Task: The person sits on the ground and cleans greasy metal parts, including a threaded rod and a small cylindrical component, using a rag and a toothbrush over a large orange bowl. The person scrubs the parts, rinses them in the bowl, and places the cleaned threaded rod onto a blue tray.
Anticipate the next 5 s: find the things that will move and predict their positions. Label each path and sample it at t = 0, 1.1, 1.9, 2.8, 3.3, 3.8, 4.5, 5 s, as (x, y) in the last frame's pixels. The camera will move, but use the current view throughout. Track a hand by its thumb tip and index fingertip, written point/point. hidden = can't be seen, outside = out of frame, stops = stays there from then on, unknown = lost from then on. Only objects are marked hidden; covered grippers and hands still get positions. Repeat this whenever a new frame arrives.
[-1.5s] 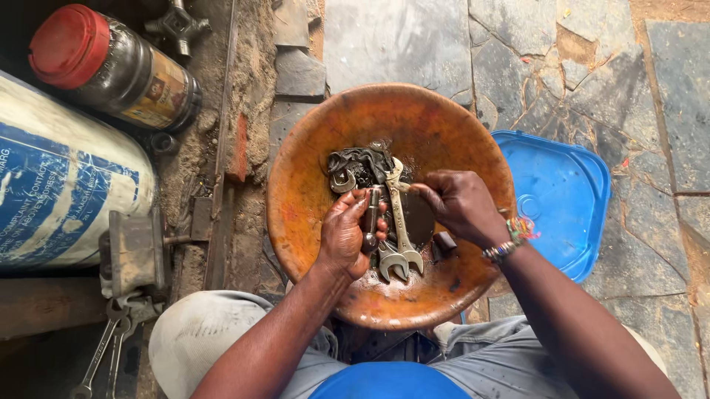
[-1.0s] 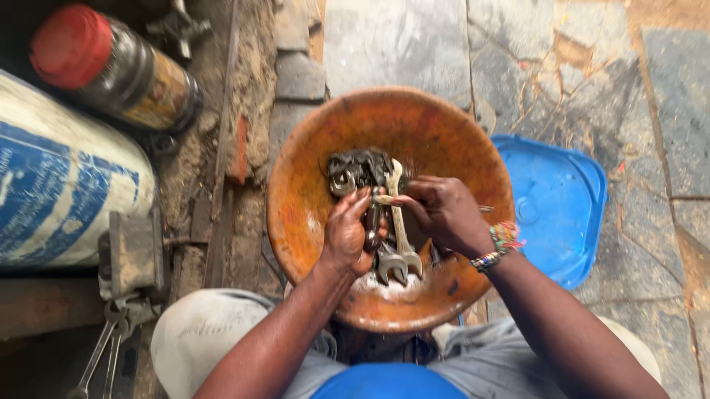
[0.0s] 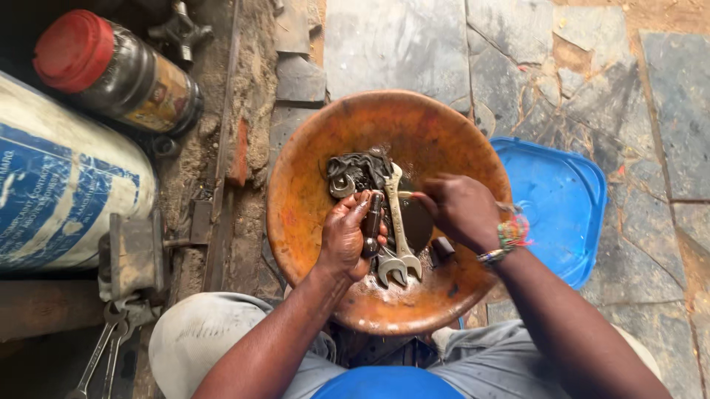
toothbrush: (455, 201) (444, 201) (463, 199) (430, 205) (472, 204) (430, 217) (435, 207) (467, 209)
right hand: (413, 193)/(427, 198) (404, 192)/(415, 194) (421, 198)/(440, 204) (400, 197)/(407, 198) (437, 202)/(447, 208) (400, 209)/(413, 214) (405, 196)/(419, 199) (422, 209)/(441, 211)

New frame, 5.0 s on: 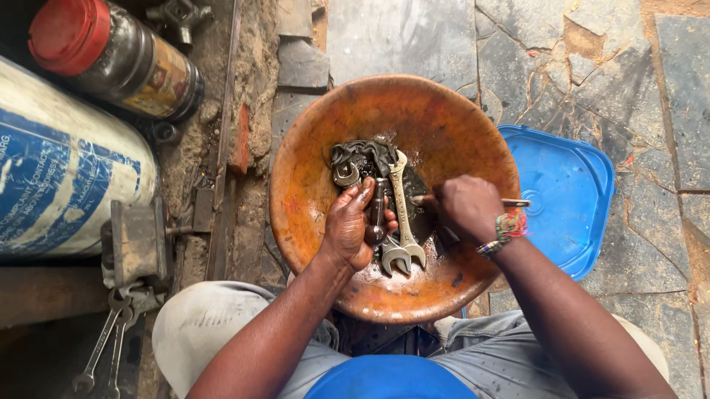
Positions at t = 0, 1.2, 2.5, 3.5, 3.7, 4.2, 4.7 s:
toothbrush: (470, 202) (432, 197) (441, 194) (454, 201) (441, 199) (444, 193) (477, 203)
right hand: (425, 202)/(444, 204) (406, 188)/(417, 194) (408, 190)/(414, 193) (420, 197)/(433, 206) (408, 192)/(415, 194) (412, 186)/(425, 192) (434, 198)/(455, 201)

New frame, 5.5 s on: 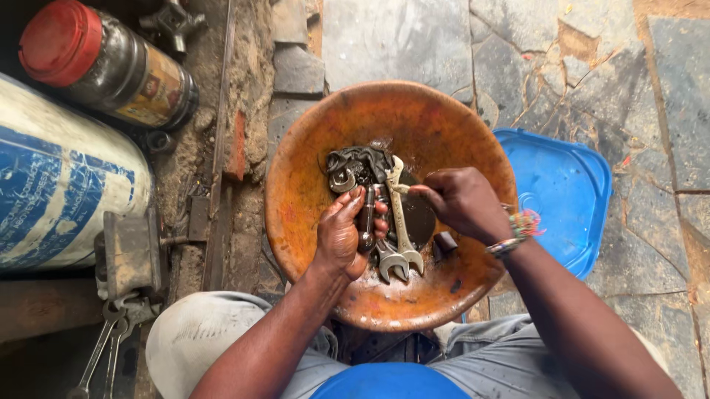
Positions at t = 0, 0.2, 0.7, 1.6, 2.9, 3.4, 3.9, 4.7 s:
dark threaded metal rod with ball end: (367, 218) (371, 216) (368, 208) (367, 212) (391, 192) (399, 193) (412, 180) (466, 174)
toothbrush: (450, 197) (433, 199) (467, 191) (430, 197) (435, 215) (436, 210) (442, 212) (446, 207)
left hand: (360, 186)/(370, 190) (361, 184)/(373, 191) (364, 186)/(371, 191) (354, 186)/(364, 189) (373, 186)/(367, 164) (390, 202)/(391, 185) (397, 196)/(396, 197) (446, 243)/(441, 230)
right hand: (408, 190)/(423, 195) (405, 189)/(422, 196) (428, 190)/(439, 195) (398, 194)/(418, 198) (398, 211)/(402, 196) (412, 206)/(413, 188) (421, 186)/(418, 163) (462, 169)/(461, 143)

